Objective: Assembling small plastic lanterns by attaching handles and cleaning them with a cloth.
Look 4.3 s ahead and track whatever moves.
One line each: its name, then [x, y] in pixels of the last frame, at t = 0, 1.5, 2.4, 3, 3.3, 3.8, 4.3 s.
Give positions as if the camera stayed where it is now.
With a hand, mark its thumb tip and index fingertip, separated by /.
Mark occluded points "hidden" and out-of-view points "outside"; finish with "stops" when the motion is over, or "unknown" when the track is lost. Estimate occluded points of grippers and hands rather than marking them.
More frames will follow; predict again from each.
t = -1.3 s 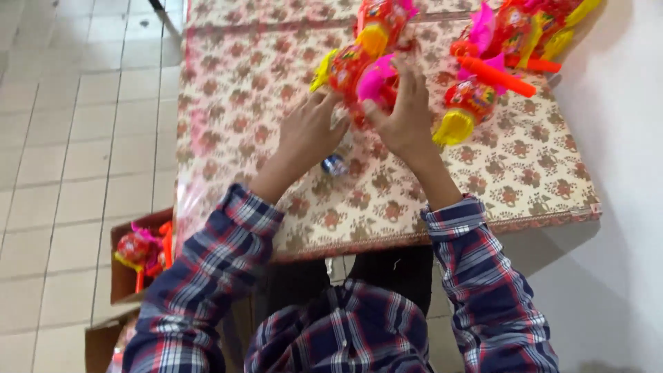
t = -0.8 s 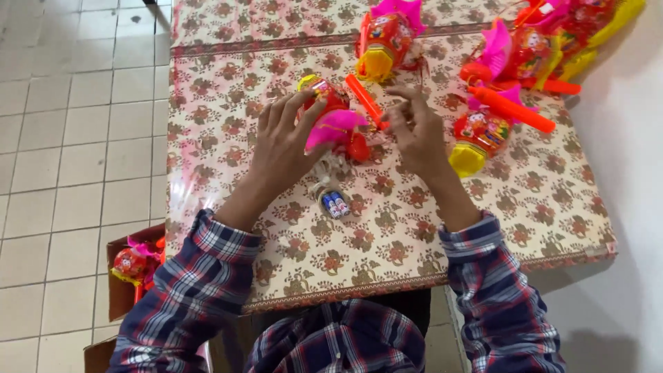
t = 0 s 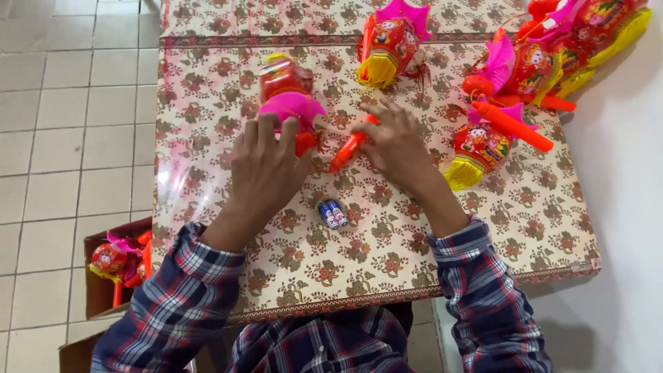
orange tube lantern handle: [353, 144] [327, 161] [337, 162] [328, 161] [329, 164] [356, 155] [288, 160]
left hand: [309, 147]/[291, 126] [318, 170]/[314, 149] [317, 174]/[315, 154] [312, 170]/[309, 153] [309, 168]/[305, 160] [301, 169]/[304, 150] [287, 166]/[300, 149]
right hand: [360, 147]/[354, 132] [355, 159]/[347, 147] [353, 167]/[356, 150] [345, 165]/[348, 155] [349, 161]/[350, 170] [359, 162]/[377, 176] [320, 243]/[314, 197]

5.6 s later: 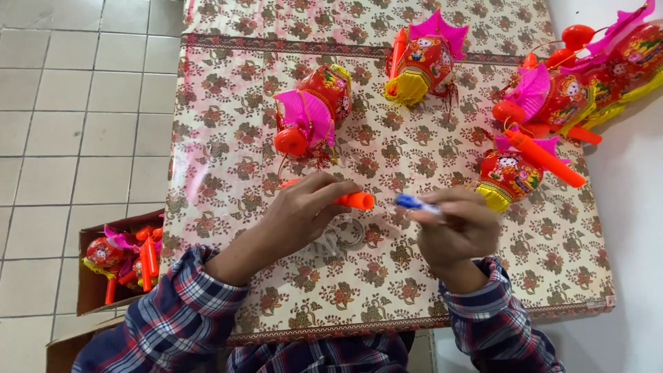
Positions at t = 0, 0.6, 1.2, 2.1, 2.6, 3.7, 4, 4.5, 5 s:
orange tube lantern handle: [342, 198] [355, 210] [356, 215] [391, 172] [373, 196] [360, 199] [358, 201] [357, 204] [351, 197]
blue and white AA battery: [418, 205] [396, 211] hidden hidden hidden hidden hidden hidden hidden
blue and white AA battery: hidden hidden [397, 218] [415, 153] [371, 190] hidden hidden hidden hidden
left hand: [350, 204]/[358, 189] [358, 220]/[370, 197] [357, 221]/[373, 200] [305, 193]/[299, 176] [343, 216]/[345, 194] [343, 208]/[346, 193] [339, 208]/[342, 194] [342, 212]/[346, 197] [340, 203]/[340, 189]
right hand: [416, 209]/[441, 207] [387, 222]/[411, 216] [400, 229]/[403, 207] [374, 197]/[380, 183] [364, 207]/[366, 199] [370, 192]/[374, 198] [361, 208]/[360, 193] [355, 214]/[356, 196] [352, 207]/[355, 188]

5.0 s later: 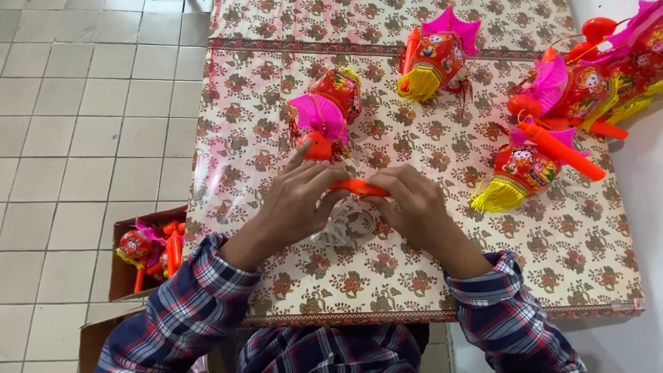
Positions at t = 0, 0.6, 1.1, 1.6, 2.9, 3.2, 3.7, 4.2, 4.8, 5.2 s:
red plastic lantern with pink top and yellow tassel: [327, 108] [327, 108] [327, 108] [327, 108] [331, 162] [331, 173] [328, 172] [329, 174] [333, 177] [333, 180]
orange tube lantern handle: [362, 188] [362, 193] [365, 206] [364, 201] [409, 161] [410, 162] [417, 161] [416, 165] [419, 172] [420, 173]
left hand: [350, 192]/[350, 179] [355, 200]/[356, 191] [354, 213]/[358, 206] [343, 207]/[350, 200] [326, 154]/[334, 147] [305, 151]/[336, 157] [285, 148]/[324, 160] [290, 150]/[329, 156] [295, 153]/[333, 153] [298, 155]/[336, 152]
right hand: [363, 198]/[365, 179] [371, 198]/[368, 194] [373, 196]/[361, 223] [362, 212]/[356, 196] [422, 170]/[395, 161] [420, 168]/[397, 166] [426, 163]/[405, 174] [439, 163]/[402, 188] [457, 164]/[412, 197] [456, 164]/[412, 200]

